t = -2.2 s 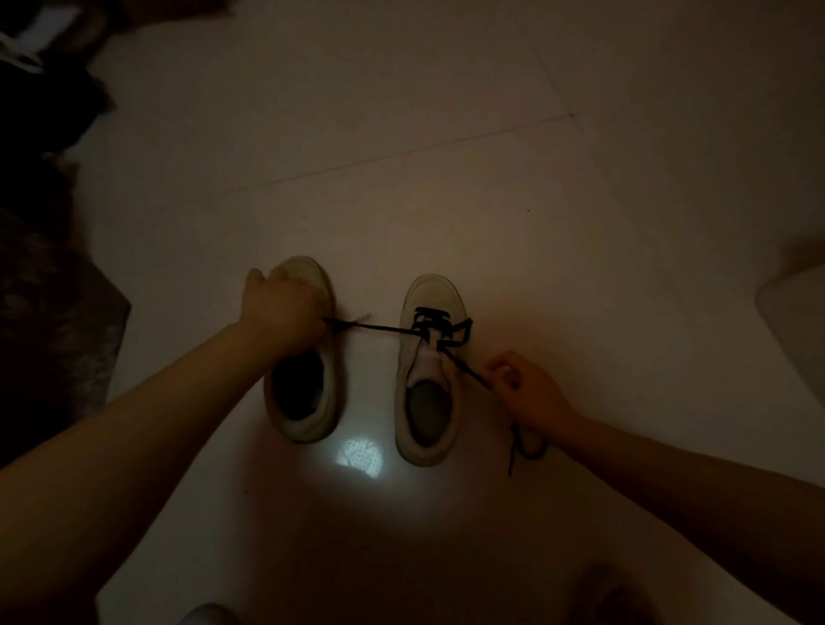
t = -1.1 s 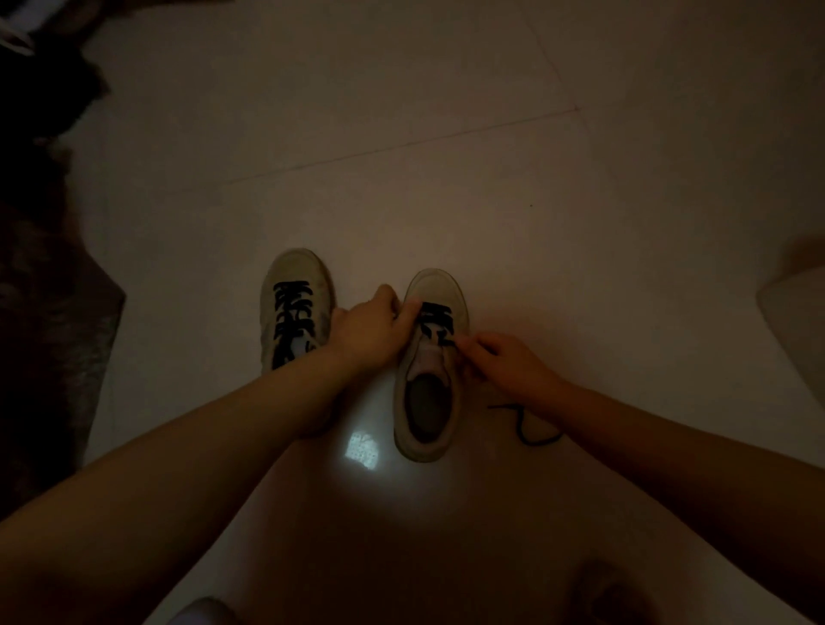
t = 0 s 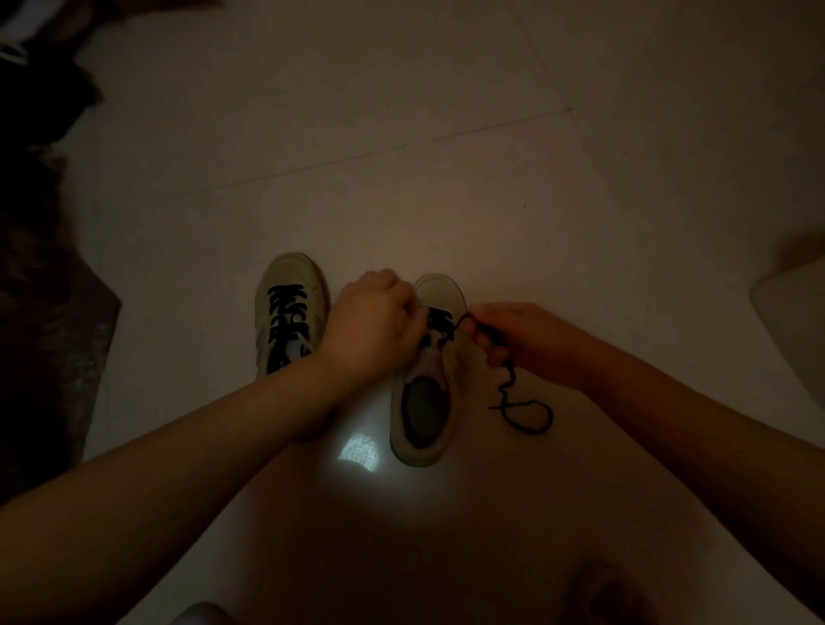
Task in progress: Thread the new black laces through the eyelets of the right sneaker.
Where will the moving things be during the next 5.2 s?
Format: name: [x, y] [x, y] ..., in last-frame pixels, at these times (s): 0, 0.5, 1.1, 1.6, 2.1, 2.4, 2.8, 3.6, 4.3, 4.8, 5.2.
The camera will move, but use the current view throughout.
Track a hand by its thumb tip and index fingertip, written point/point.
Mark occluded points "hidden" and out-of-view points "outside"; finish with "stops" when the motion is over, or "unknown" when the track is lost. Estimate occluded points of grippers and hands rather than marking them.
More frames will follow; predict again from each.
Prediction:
beige sneaker: [428, 369] [428, 369] [428, 369] [441, 370] [440, 370] [442, 370] [440, 370] [425, 374] [434, 380] [430, 384] [434, 392]
black shoelace: [446, 330] [447, 324] [471, 341] [456, 341] [449, 335] [448, 335] [444, 327] [426, 343] [435, 339] [428, 353] [426, 359]
left hand: [427, 305]/[405, 317] [507, 445]/[511, 442] [468, 337]/[457, 336] [454, 341]/[443, 334] [439, 340]/[435, 345] [441, 340]/[436, 340] [442, 345]/[437, 348] [403, 411]/[398, 422] [429, 356]/[414, 361] [412, 397]/[405, 402] [452, 373]/[421, 413]
right hand: [470, 309]/[465, 335] [526, 204]/[516, 202] [467, 332]/[465, 341] [462, 336]/[465, 340] [465, 335]/[456, 330] [465, 341]/[455, 338] [449, 344]/[462, 347] [442, 351]/[456, 357] [444, 367]/[455, 373] [455, 383]/[470, 382] [453, 381]/[474, 382]

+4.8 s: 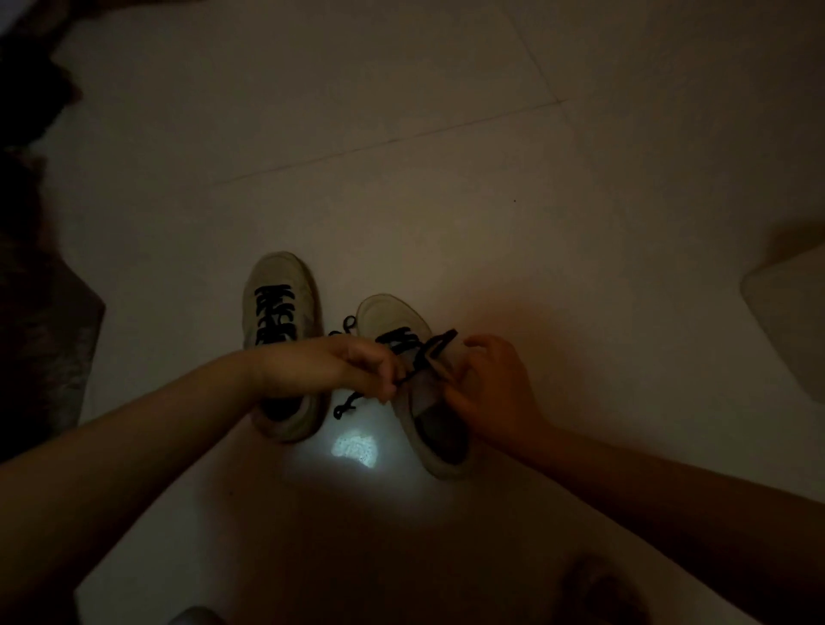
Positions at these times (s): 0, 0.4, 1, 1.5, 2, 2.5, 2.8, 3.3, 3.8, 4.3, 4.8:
beige sneaker: [419, 384] [423, 392] [431, 370] [431, 367] [436, 368] [429, 370] [428, 363] [437, 358] stops
black shoelace: [415, 353] [415, 358] [433, 333] [426, 341] [428, 325] [423, 338] [420, 341] [415, 351] [432, 317] [434, 314] [426, 309]
left hand: [400, 398]/[392, 404] [441, 372]/[411, 413] [418, 347]/[423, 332] [428, 405]/[406, 397] [433, 342]/[427, 348] [417, 368]/[407, 378] [393, 358]/[394, 335] [428, 264]/[427, 295] [377, 323]/[374, 348] [373, 352]/[368, 354] [397, 329]/[396, 326]
right hand: [445, 382]/[461, 380] [443, 379]/[464, 380] [452, 357]/[474, 369] [446, 357]/[475, 368] [445, 356]/[472, 372] [449, 356]/[473, 369] [453, 353]/[471, 365] [396, 310]/[399, 309] [494, 199]/[488, 205] [489, 211]/[485, 212] [432, 327]/[431, 333]

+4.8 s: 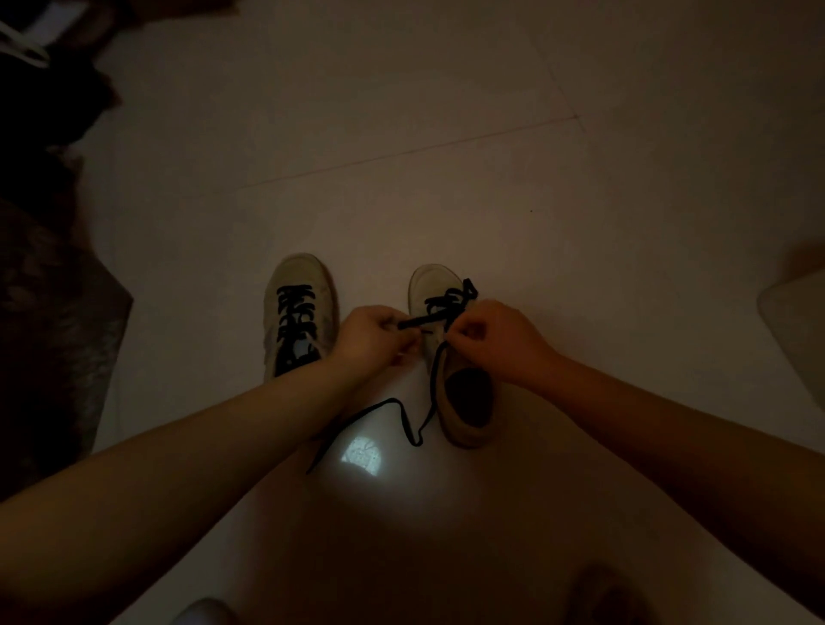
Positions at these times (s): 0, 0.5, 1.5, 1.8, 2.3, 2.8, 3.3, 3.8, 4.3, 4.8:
beige sneaker: [452, 357] [451, 356] [457, 356] [456, 356] [459, 353] [462, 352] [460, 350] [463, 350] [466, 336] [466, 336]
black shoelace: [443, 313] [442, 314] [453, 321] [453, 319] [453, 327] [459, 321] [462, 325] [464, 318] [467, 307] [496, 268]
left hand: [415, 332]/[413, 329] [422, 328]/[426, 330] [438, 320]/[426, 323] [434, 320]/[424, 324] [436, 320]/[425, 321] [438, 316]/[430, 317] [449, 315]/[445, 314] [447, 313]/[443, 314] [554, 307]/[539, 318] [529, 301]/[523, 292]
right hand: [450, 330]/[448, 337] [446, 332]/[442, 322] [493, 319]/[493, 322] [514, 288]/[503, 301] [500, 353]/[512, 323] [502, 285]/[515, 311] [451, 358]/[474, 373] [546, 238]/[548, 274] [531, 256]/[514, 272] [524, 244]/[506, 268]

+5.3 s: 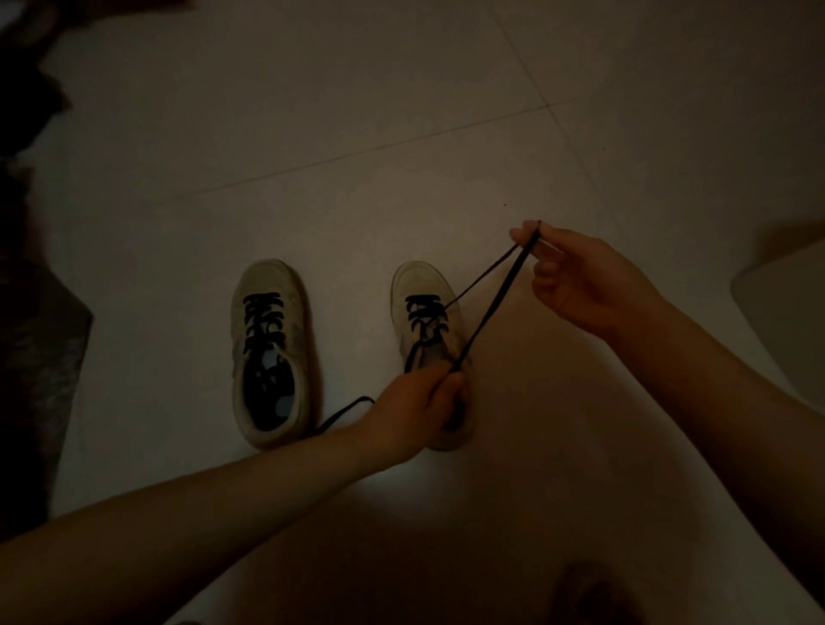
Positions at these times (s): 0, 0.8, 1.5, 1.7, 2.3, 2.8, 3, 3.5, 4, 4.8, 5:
beige sneaker: [432, 354] [439, 357] [440, 356] [441, 356] [441, 355] [435, 357] [436, 357] [434, 358] [431, 358] [419, 367] [420, 370]
black shoelace: [438, 318] [440, 316] [438, 318] [437, 318] [437, 318] [433, 325] [431, 326] [426, 328] [426, 332] [412, 340] [411, 343]
left hand: [458, 372]/[456, 397] [440, 325]/[431, 325] [440, 335]/[441, 336] [442, 333]/[441, 335] [442, 333]/[442, 332] [422, 329]/[421, 338] [366, 296]/[365, 300] [403, 288]/[394, 314] [409, 358]/[401, 337] [444, 419]/[434, 418] [451, 426]/[439, 433]
right hand: [535, 229]/[525, 229] [478, 302]/[470, 306] [472, 318]/[468, 305] [470, 322]/[465, 307] [454, 331]/[458, 331] [445, 341]/[453, 317] [450, 338]/[464, 323] [448, 335]/[469, 315] [448, 335]/[470, 323] [440, 359]/[456, 369] [443, 358]/[464, 371]

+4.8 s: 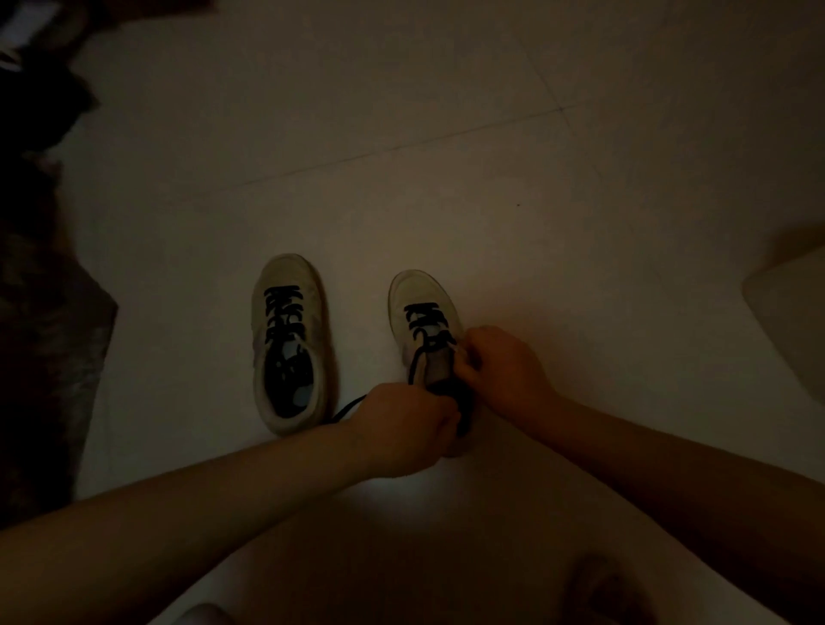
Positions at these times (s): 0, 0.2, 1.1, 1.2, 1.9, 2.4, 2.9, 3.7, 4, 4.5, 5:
left hand: [460, 409]/[450, 409] [468, 415]/[454, 423] [421, 387]/[407, 376] [427, 392]/[413, 380] [427, 267]/[449, 298] [404, 395]/[404, 404] [419, 361]/[405, 359] [408, 352]/[396, 349] [403, 352]/[391, 349] [405, 361]/[391, 361] [439, 347]/[419, 349]
right hand: [455, 352]/[471, 362] [458, 351]/[480, 363] [475, 423]/[460, 417] [471, 450]/[459, 445] [436, 277]/[426, 305] [498, 215]/[484, 222] [452, 257]/[437, 265] [444, 351]/[435, 350] [436, 357]/[425, 348] [436, 357]/[425, 349] [445, 352]/[450, 356]

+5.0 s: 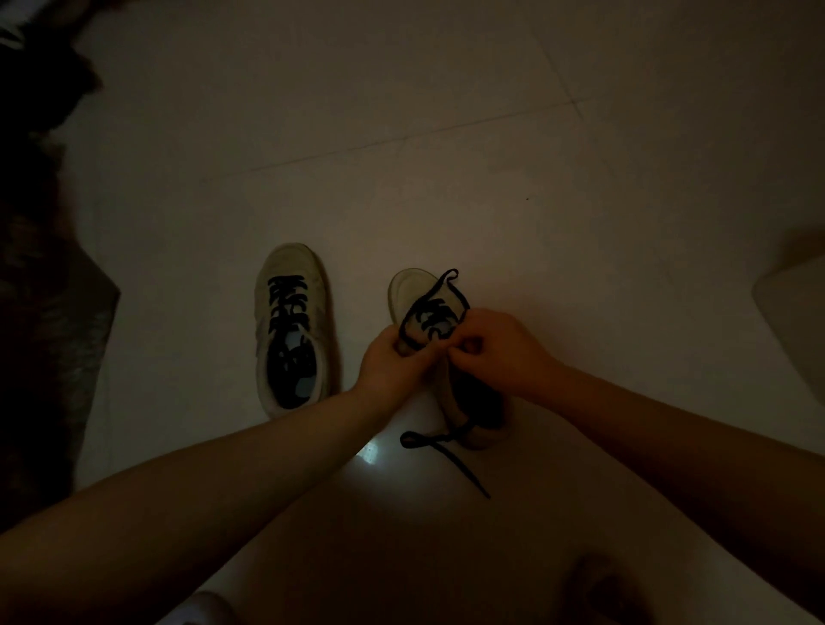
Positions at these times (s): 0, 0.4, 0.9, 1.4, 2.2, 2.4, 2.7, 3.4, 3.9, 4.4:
beige sneaker: [449, 361] [451, 358] [432, 353] [433, 351] stops
left hand: [444, 341]/[424, 343] [434, 338]/[427, 336] [420, 321]/[410, 313] [418, 323]/[412, 313] [421, 320]/[418, 311] [426, 314]/[412, 320] [447, 357]/[448, 347] [435, 354]/[448, 358] [435, 352]/[449, 353] [443, 345]/[439, 352]
right hand: [451, 346]/[455, 351] [529, 279]/[540, 281] [474, 344]/[472, 353] [592, 190]/[607, 225] [515, 354]/[514, 373] [520, 308]/[500, 297] [504, 301]/[492, 291] [456, 348]/[449, 336] [460, 343]/[458, 340] [450, 351]/[452, 345]

